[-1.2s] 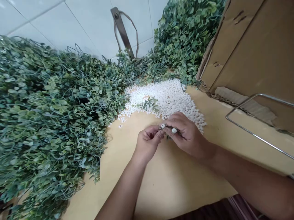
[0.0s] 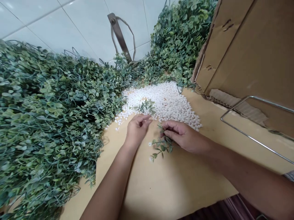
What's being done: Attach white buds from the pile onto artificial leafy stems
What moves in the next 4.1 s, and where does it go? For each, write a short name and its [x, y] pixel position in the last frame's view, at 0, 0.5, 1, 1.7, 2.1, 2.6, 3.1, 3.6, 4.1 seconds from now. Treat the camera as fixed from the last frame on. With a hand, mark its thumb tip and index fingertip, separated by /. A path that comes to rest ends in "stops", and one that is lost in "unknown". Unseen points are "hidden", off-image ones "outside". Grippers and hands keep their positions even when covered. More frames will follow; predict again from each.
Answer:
left hand: [151, 121]/[153, 118] [154, 123]/[152, 122] [157, 130]/[155, 128] [157, 128]/[155, 126] stops
right hand: [162, 133]/[161, 136] [160, 131]/[162, 137] [160, 129]/[159, 131] stops

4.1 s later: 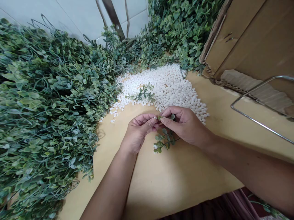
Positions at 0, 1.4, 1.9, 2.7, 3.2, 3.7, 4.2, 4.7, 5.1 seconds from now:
green leafy sprig: [164, 137] [165, 138] [219, 163] hidden hidden hidden hidden hidden hidden
green leafy sprig: [144, 94] [144, 94] [144, 94] [136, 96] [162, 121] [164, 126] [173, 141] stops
left hand: [160, 119]/[157, 118] [165, 122]/[159, 121] [163, 121]/[160, 117] [157, 116]/[156, 115] [151, 114]/[151, 107] [157, 119]/[153, 116] [157, 121]/[153, 120] [108, 122]/[112, 120] [115, 121]/[114, 122]
right hand: [160, 120]/[161, 123] [163, 121]/[162, 124] [188, 128]/[183, 128] [140, 92]/[140, 93] [170, 119]/[168, 124] [167, 125]/[170, 125] [155, 125]/[156, 125] [155, 126]/[157, 132] [156, 124]/[164, 133]

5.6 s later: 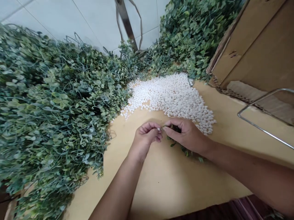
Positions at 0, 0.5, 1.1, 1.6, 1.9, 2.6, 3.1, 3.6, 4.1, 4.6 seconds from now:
left hand: [160, 130]/[159, 129] [160, 129]/[161, 126] [152, 129]/[156, 122] [153, 128]/[158, 127] [148, 129]/[153, 125] [159, 128]/[156, 128] [163, 128]/[160, 125] [164, 128]/[160, 125] [165, 130]/[161, 126] [167, 130]/[163, 126]

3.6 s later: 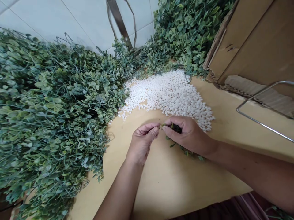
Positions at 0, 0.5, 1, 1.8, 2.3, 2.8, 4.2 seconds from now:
green leafy sprig: [179, 141] [176, 139] [177, 140] [176, 140] [181, 134] [248, 205] [248, 205]
left hand: [162, 128]/[157, 125] [163, 130]/[159, 126] [165, 130]/[161, 126] [167, 130]/[162, 129] [174, 137]/[171, 126] [169, 136]/[173, 136] [199, 165]/[200, 162]
right hand: [164, 128]/[166, 134] [164, 128]/[165, 134] [165, 128]/[167, 134] [165, 129]/[165, 135] [168, 113]/[170, 117] [165, 127]/[173, 131] unknown

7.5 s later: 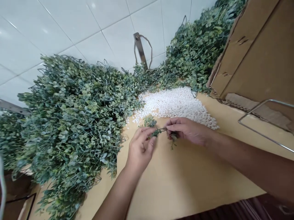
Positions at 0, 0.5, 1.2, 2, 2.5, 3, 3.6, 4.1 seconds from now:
green leafy sprig: [165, 134] [168, 136] [181, 137] [184, 141] [182, 146] [185, 145] [186, 148] [184, 146]
left hand: [154, 139]/[158, 132] [156, 133]/[159, 126] [170, 133]/[170, 132] [176, 131]/[171, 132] [172, 137]/[175, 133] [161, 121]/[162, 117] [171, 126]/[169, 126] [176, 128]/[172, 126]
right hand: [164, 130]/[167, 132] [169, 136]/[171, 135] [175, 134]/[178, 133] [177, 130]/[179, 132] [178, 134]/[178, 134] [178, 128]/[181, 130] [176, 132]/[177, 134] [176, 132]/[177, 136]

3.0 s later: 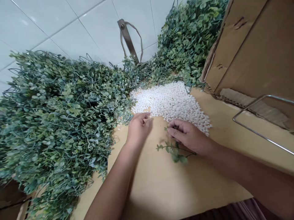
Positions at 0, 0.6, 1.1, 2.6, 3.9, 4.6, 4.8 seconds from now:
green leafy sprig: [174, 150] [175, 152] [173, 150] [173, 146] stops
white bud: hidden [158, 130] [162, 132] [164, 127] [178, 146] [174, 147] [174, 148]
left hand: [151, 121]/[152, 117] [160, 128]/[158, 128] [165, 130]/[162, 128] [162, 137]/[160, 129] [162, 127]/[161, 126] [158, 121]/[156, 120] [165, 130]/[162, 126]
right hand: [167, 131]/[170, 133] [165, 134]/[166, 137] [165, 134]/[167, 138] [164, 129]/[166, 131] [165, 132]/[167, 138] [166, 130]/[173, 140] [165, 132]/[171, 141]

